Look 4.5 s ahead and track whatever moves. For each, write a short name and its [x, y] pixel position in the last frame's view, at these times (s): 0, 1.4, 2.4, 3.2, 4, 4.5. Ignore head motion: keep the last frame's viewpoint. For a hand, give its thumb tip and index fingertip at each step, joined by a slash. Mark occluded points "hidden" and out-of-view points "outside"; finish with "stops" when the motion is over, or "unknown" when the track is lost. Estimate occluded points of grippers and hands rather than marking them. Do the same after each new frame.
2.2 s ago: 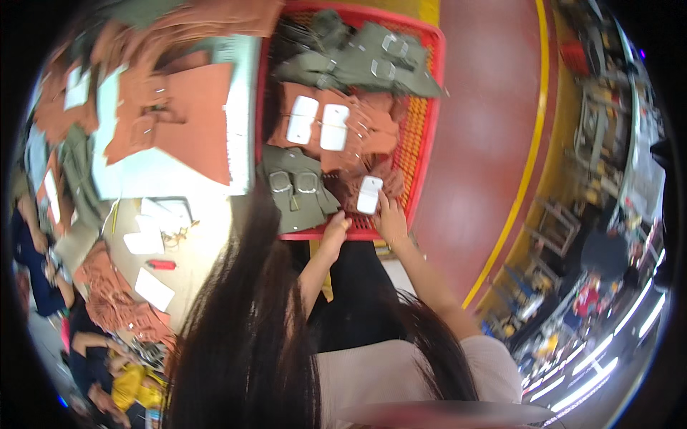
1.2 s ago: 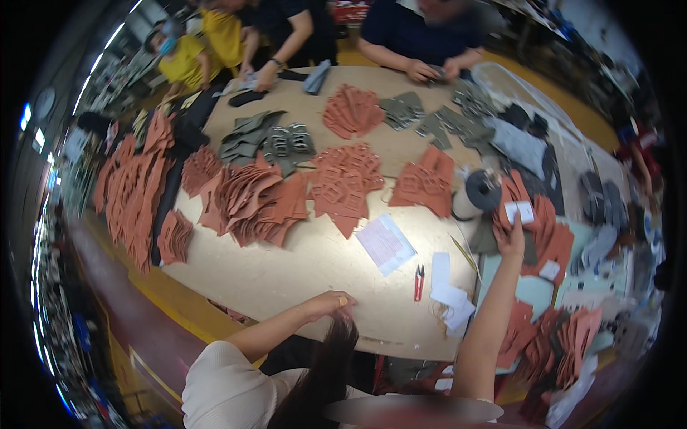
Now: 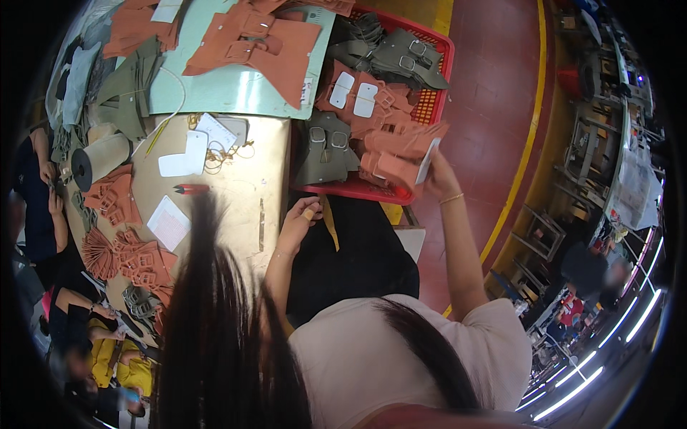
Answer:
small tagged bundle of orange shoe uppers: [401, 153] [385, 157] [370, 163] stops
large tagged bundle of orange shoe uppers: [148, 19] [148, 19] [158, 3] hidden [124, 20] [104, 63]
bundle of orange shoe uppers: [115, 43] [115, 43] [115, 43] [115, 43] [109, 49] [84, 99]
left hand: [314, 205]/[319, 200] [325, 183]/[314, 171] [211, 181]/[184, 182] [221, 180]/[198, 177] [221, 179]/[197, 175] [209, 181]/[184, 182]
right hand: [428, 145]/[414, 142] [356, 174]/[357, 162] outside outside [134, 11]/outside outside

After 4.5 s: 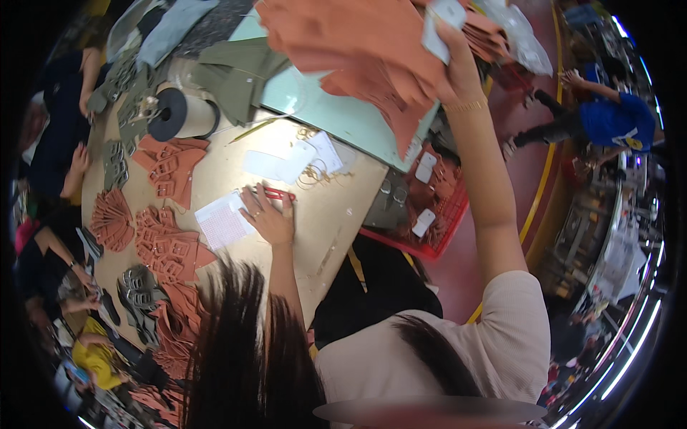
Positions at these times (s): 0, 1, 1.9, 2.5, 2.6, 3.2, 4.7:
large tagged bundle of orange shoe uppers: [360, 38] [431, 234] [419, 227] stops
bundle of orange shoe uppers: [311, 43] [432, 223] [420, 232] hidden hidden hidden hidden
bundle of olive green shoe uppers: [238, 73] [238, 73] [238, 73] [241, 70] [242, 68] [240, 38] [487, 225]
left hand: [285, 194]/[256, 185] [378, 242]/[383, 211] [391, 240]/[390, 216] [288, 220]/[263, 209] [289, 218]/[263, 208] [290, 218]/[265, 207] [329, 229]/[315, 208]
right hand: [437, 27]/[415, 16] [421, 247]/[405, 240] [421, 222]/[427, 209] [266, 65]/[264, 71] [259, 62]/[259, 68] [248, 37]/[271, 21] [483, 236]/[486, 210]

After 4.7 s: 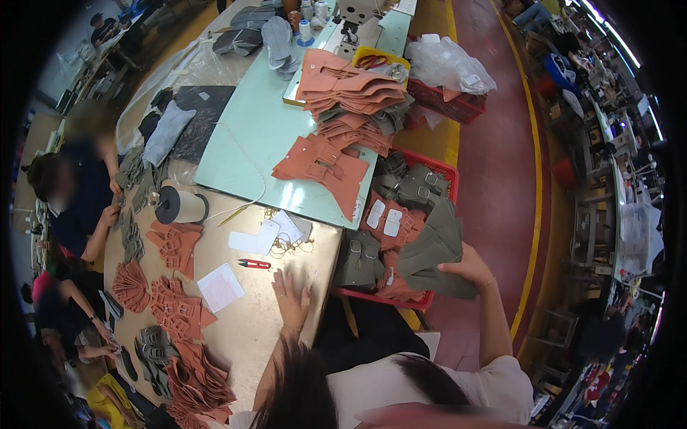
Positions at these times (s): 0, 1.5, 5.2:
bundle of olive green shoe uppers: [435, 255] [359, 264] hidden
left hand: [305, 290]/[290, 273] [352, 286]/[342, 287] unknown
right hand: [442, 267]/[444, 243] [369, 264]/[366, 248] outside

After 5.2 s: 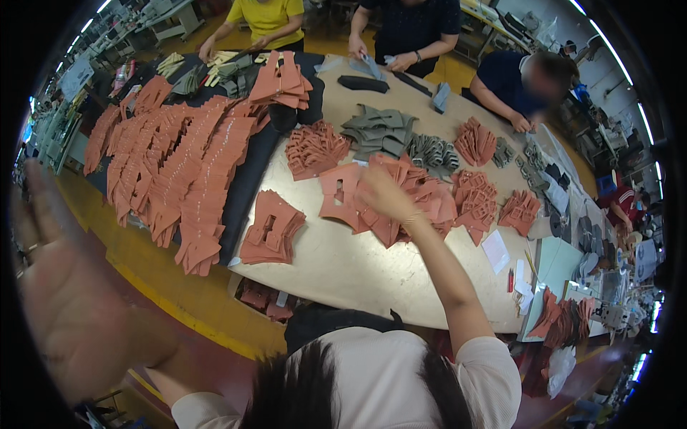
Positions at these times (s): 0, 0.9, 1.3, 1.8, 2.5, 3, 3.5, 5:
orange shoe upper with two buckles: [343, 195] [362, 181] [356, 205] [354, 212] [339, 213] [345, 220] stops
orange upper half with buckles: hidden hidden [381, 181] [381, 182] [375, 215] [379, 227] [354, 245] [352, 269]
orange upper half with perforated straps: hidden hidden [392, 207] [390, 209] [401, 238] [417, 238] [424, 256] [431, 279]
right hand: [364, 193]/[363, 171] [377, 194]/[376, 186] [367, 230]/[372, 218] [391, 215]/[394, 209] [414, 237]/[412, 233] [430, 229]/[425, 227] [435, 224]/[425, 215] [462, 251]/[439, 243]

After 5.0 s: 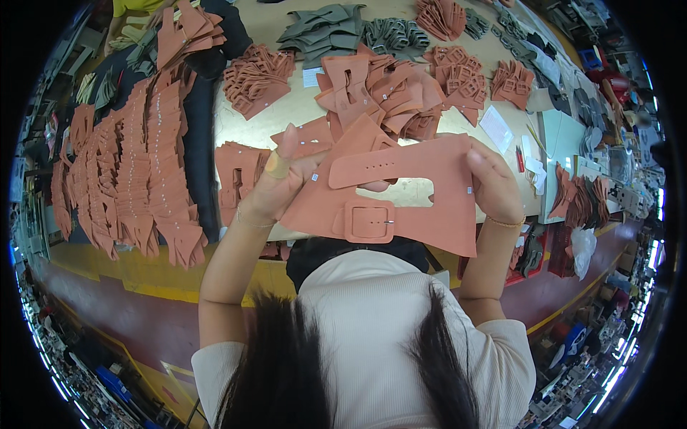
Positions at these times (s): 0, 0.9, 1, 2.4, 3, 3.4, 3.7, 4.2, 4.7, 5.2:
orange upper half with buckles: [338, 204] [326, 199] [326, 200] [338, 212] [340, 212] [341, 234] [346, 241] [332, 215] [339, 227] [332, 210]
orange upper half with perforated straps: [440, 191] [438, 188] [436, 188] [388, 213] [398, 177] [369, 197] [366, 203] [386, 184] [381, 205] [366, 197]
left hand: [290, 130]/[357, 145] [264, 128]/[353, 154] [263, 126]/[359, 152] [347, 181]/[358, 182] [349, 187]/[369, 177] [366, 211]/[374, 200] [371, 215]/[381, 206] [333, 193]/[342, 170] [339, 198]/[351, 184] [349, 206]/[348, 186]
right hand: [472, 148]/[437, 141] [506, 127]/[431, 129] [504, 128]/[433, 130] [402, 218]/[388, 206] [402, 184]/[391, 171] [371, 195]/[354, 189] [370, 200]/[357, 189] [400, 179]/[391, 171] [383, 195]/[376, 188] [374, 199]/[371, 179]

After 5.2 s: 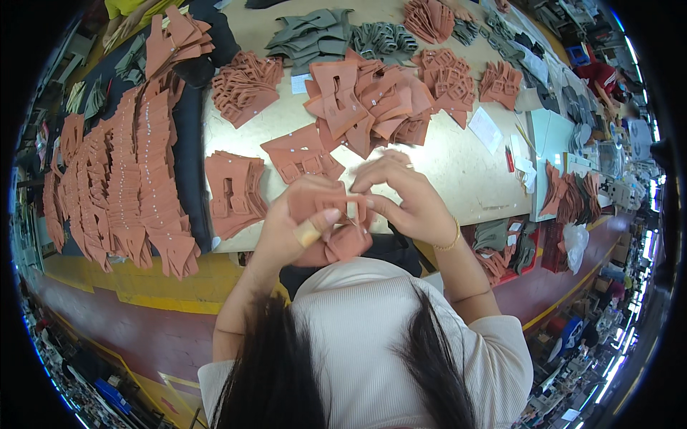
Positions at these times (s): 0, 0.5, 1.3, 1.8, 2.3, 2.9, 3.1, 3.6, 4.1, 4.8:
orange upper half with buckles: [325, 220] [340, 193] [329, 196] [364, 217] [351, 216] [314, 218] [303, 224] [322, 226] [328, 214] [318, 225]
orange upper half with perforated straps: [359, 206] [369, 122] [373, 188] [391, 131] [399, 136] [350, 154] [348, 149] [376, 144] [423, 140] [356, 167]
left hand: [342, 216]/[340, 195] [364, 235]/[377, 212] [348, 185]/[342, 164] [365, 227]/[377, 210] [356, 235]/[362, 234] [339, 224]/[303, 212] [320, 246]/[285, 221] [318, 246]/[302, 261] [336, 259]/[328, 260] [316, 209]/[302, 193]
right hand: [367, 207]/[363, 188] [389, 192]/[379, 176] [387, 191]/[390, 188] [384, 201]/[396, 194] [369, 211]/[367, 180] [354, 244]/[362, 226] [342, 265]/[352, 248] [371, 229]/[381, 197] [417, 124]/[426, 132] [338, 219]/[341, 203]

